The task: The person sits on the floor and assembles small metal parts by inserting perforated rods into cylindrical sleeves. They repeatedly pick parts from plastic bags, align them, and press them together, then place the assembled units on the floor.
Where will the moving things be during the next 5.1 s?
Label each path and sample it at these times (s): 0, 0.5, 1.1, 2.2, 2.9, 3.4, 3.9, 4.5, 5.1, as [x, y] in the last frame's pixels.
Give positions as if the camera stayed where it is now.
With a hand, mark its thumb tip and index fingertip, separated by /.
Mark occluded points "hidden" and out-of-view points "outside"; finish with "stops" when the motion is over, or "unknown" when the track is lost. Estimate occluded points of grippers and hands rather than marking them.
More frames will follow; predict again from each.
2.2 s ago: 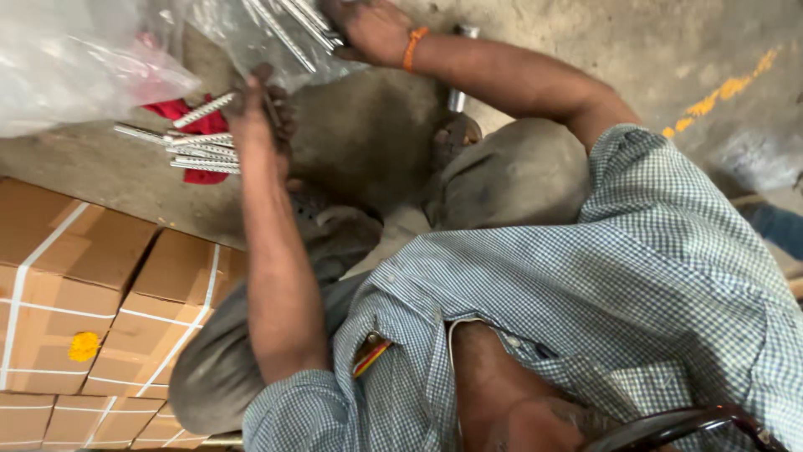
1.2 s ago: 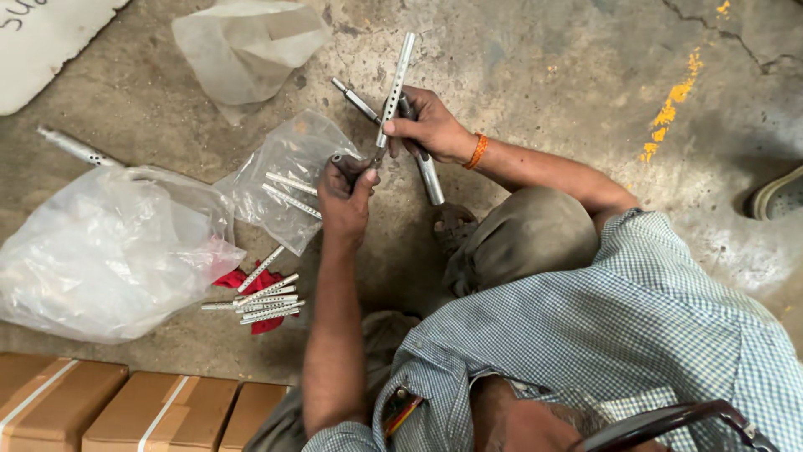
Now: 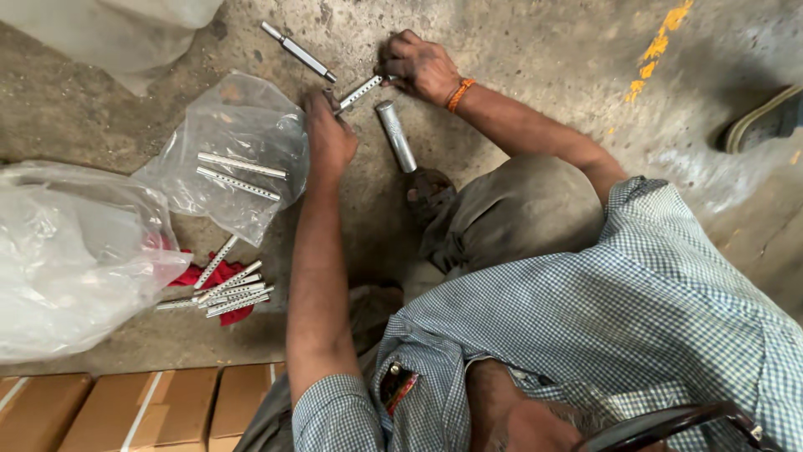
perforated silver tube: [360, 92] [362, 90] [373, 80] [375, 81] [365, 89] [367, 87] [377, 79] [388, 68] [357, 65]
thick silver metal cylinder: [397, 137] [397, 137] [397, 137] [397, 137] [397, 137] [397, 137] [387, 129] [363, 85] [398, 133]
dark steel hollow punch and rod: [331, 100] [330, 104] [319, 106] [331, 99] [329, 107] [335, 106] [343, 109] [359, 101] [336, 108]
left hand: [339, 116]/[323, 93] [335, 110]/[321, 89] [332, 110]/[332, 104] [338, 96]/[338, 83] [338, 107]/[339, 92] [341, 105]/[345, 91] [346, 111]/[347, 95] [351, 105]/[350, 87] [341, 110]/[342, 96]
right hand: [386, 87]/[380, 73] [387, 83]/[382, 71] [415, 103]/[419, 77] [387, 145]/[391, 95] [392, 85]/[374, 75] [394, 80]/[377, 71] [398, 162]/[397, 116] [400, 114]/[380, 75] [428, 100]/[427, 80]

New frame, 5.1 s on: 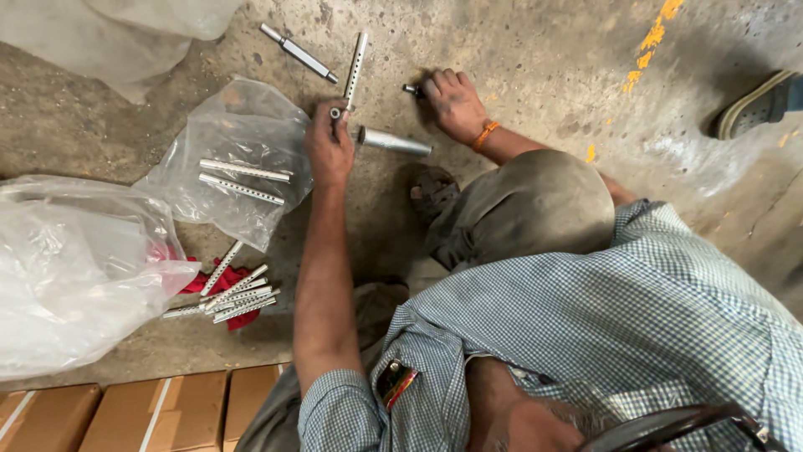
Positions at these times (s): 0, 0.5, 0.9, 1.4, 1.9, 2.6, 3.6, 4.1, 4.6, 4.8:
perforated silver tube: [355, 70] [362, 95] [360, 130] [355, 152] [375, 159] [239, 82] [162, 153] [185, 146] outside outside
short hexagonal steel plug gauge: [419, 90] [408, 103] [398, 116] [380, 137] [381, 129] [385, 108] [324, 155] [325, 149] [333, 70] [338, 58]
dark steel hollow punch and rod: [335, 114] [332, 115] [321, 112] [275, 128] [338, 174] [248, 146] [226, 175] [275, 164] outside outside
left hand: [340, 115]/[341, 102] [346, 118]/[346, 113] [330, 120]/[324, 118] [284, 122]/[279, 115] [365, 170]/[368, 173] [251, 127]/[278, 96] [178, 150]/[174, 98] [244, 135]/[237, 100] outside outside
right hand: [427, 102]/[426, 81] [378, 83]/[364, 72] [389, 118]/[384, 110] [404, 153]/[392, 131] [399, 162]/[380, 135] [375, 117]/[362, 80] [347, 133]/[300, 102] [339, 135]/[304, 97] [346, 78]/[341, 48] [353, 63]/[353, 36]

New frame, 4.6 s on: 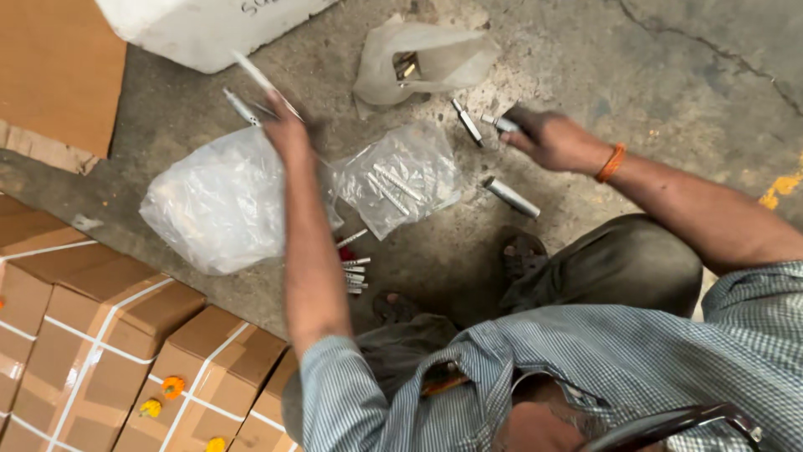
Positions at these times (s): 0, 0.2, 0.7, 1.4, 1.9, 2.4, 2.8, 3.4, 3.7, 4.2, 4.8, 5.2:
perforated silver tube: [267, 88] [165, 12] hidden hidden hidden hidden hidden hidden hidden hidden hidden hidden
perforated silver tube: [398, 182] [398, 182] [398, 182] [398, 182] [402, 180] [472, 180] [500, 170] [501, 171] [526, 156] [533, 155] [547, 146] [546, 142]
short hexagonal steel plug gauge: [507, 124] [517, 123] [538, 107] [487, 183] [466, 190] [480, 187] stops
dark steel hollow punch and rod: [270, 116] [176, 38] [276, 121] [372, 202] [412, 206] [470, 223] [402, 168] [435, 168] [458, 159] [465, 189] [508, 165] [507, 165]
left hand: [268, 80]/[288, 100] outside [191, 43]/[207, 58] [380, 198]/[370, 190] [403, 204]/[407, 191] [460, 217]/[479, 204] [418, 155]/[416, 149] [450, 157]/[448, 152] [478, 148]/[479, 148] [476, 184]/[475, 173] [503, 171]/[506, 154] [501, 167]/[501, 152]
right hand: [504, 142]/[506, 127] [512, 135]/[517, 122] [533, 118]/[543, 110] [491, 174]/[483, 160] [483, 181]/[472, 173] [458, 192]/[451, 195] [491, 197]/[489, 181] [493, 198]/[491, 188] [515, 182]/[512, 169] [527, 181]/[532, 170] [540, 166]/[539, 155] [543, 161]/[537, 151]

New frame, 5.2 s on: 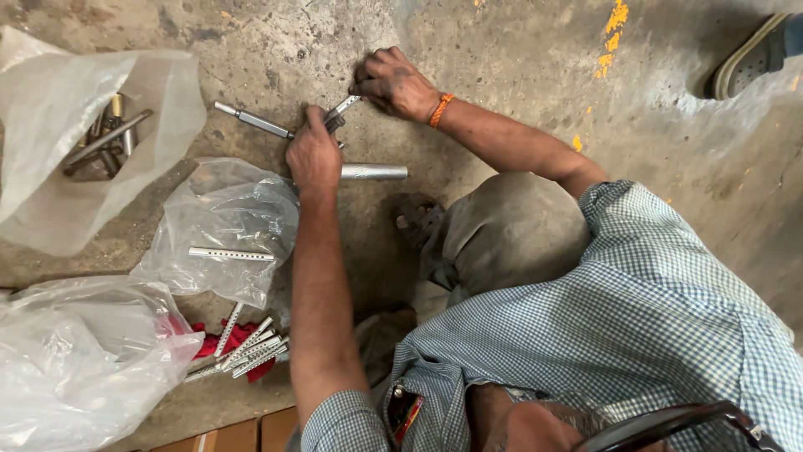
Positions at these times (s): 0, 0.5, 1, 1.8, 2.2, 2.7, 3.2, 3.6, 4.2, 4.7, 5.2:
perforated silver tube: [348, 103] [347, 100] [351, 96] [357, 96] [371, 88] [364, 116] [346, 111] stops
dark steel hollow punch and rod: [333, 122] [330, 116] [337, 99] [344, 107] [337, 112] [339, 132] [319, 123] [319, 125] [325, 130] [324, 124] [326, 123]
left hand: [328, 127]/[316, 112] [327, 125]/[319, 110] [338, 108]/[331, 97] [343, 111]/[344, 92] [333, 113]/[336, 94] [345, 147]/[331, 124] [329, 132]/[313, 114] [330, 135]/[313, 118] [326, 136]/[317, 124] [328, 127]/[328, 114] [332, 121]/[333, 109]
right hand: [367, 100]/[353, 93] [368, 96]/[353, 90] [365, 97]/[354, 89] [363, 99]/[353, 88] [380, 191]/[368, 150] [379, 112]/[371, 102] [367, 108]/[359, 99] [364, 112]/[359, 101] stops

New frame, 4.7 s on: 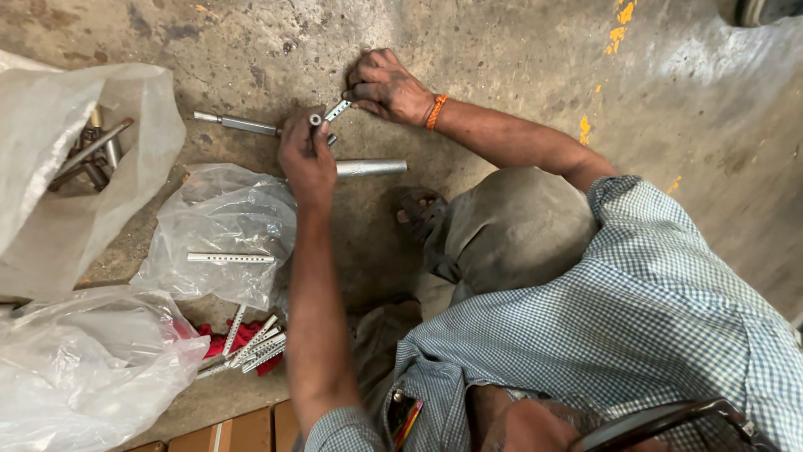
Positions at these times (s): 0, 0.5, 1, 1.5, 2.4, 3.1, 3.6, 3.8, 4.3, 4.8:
perforated silver tube: [340, 108] [341, 106] [342, 105] [347, 101] [372, 97] [350, 97] [345, 98] [346, 100] [344, 147] [324, 168]
short hexagonal steel plug gauge: [331, 141] [331, 141] [331, 141] [331, 141] [331, 141] [331, 141] [317, 149] [327, 134] [246, 180] [232, 201]
thick silver metal cylinder: [370, 167] [370, 167] [370, 167] [370, 167] [376, 136] [351, 191] stops
dark steel hollow punch and rod: [315, 122] [318, 120] [320, 118] [331, 122] [344, 115] [332, 112] [289, 158] [276, 169] [236, 202] [224, 227]
left hand: [320, 125]/[319, 112] [323, 119]/[324, 105] [325, 116]/[322, 102] [332, 122]/[328, 105] [344, 127]/[335, 110] [320, 121]/[320, 105] [311, 161]/[294, 155] [319, 146]/[313, 137] [243, 182]/[242, 188] [224, 202]/[223, 209]
right hand: [356, 110]/[348, 98] [355, 109]/[347, 97] [354, 110]/[346, 96] [356, 111]/[346, 93] [397, 152]/[393, 110] [376, 91]/[365, 81] [356, 113]/[348, 96] [358, 113]/[350, 96] [354, 159]/[345, 143] [339, 181]/[327, 163]

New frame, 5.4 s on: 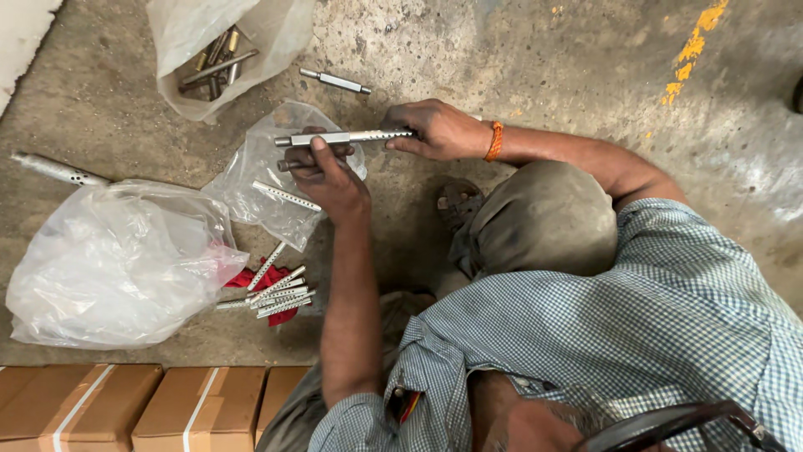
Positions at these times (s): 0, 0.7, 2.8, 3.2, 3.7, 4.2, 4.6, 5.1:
perforated silver tube: [383, 134] [424, 127] hidden [519, 213] [447, 157] [419, 142] [403, 137] [400, 141]
short hexagonal steel plug gauge: [316, 138] [374, 154] hidden [484, 244] [414, 173] [406, 165] stops
dark steel hollow punch and rod: [301, 162] [372, 148] hidden [456, 250] [396, 178] [386, 157] [387, 155] [382, 163]
left hand: [316, 141]/[311, 153] [378, 160]/[366, 143] [418, 235]/[418, 222] [460, 245]/[469, 244] [403, 176]/[406, 166] [389, 157]/[388, 148] [383, 155]/[385, 141] [384, 153]/[383, 149]
right hand: [392, 150]/[387, 131] [432, 138]/[435, 123] [589, 279]/[582, 256] [551, 219]/[543, 203] [461, 163]/[458, 148] [434, 145]/[433, 133] [416, 142]/[412, 130] [416, 144]/[413, 136]

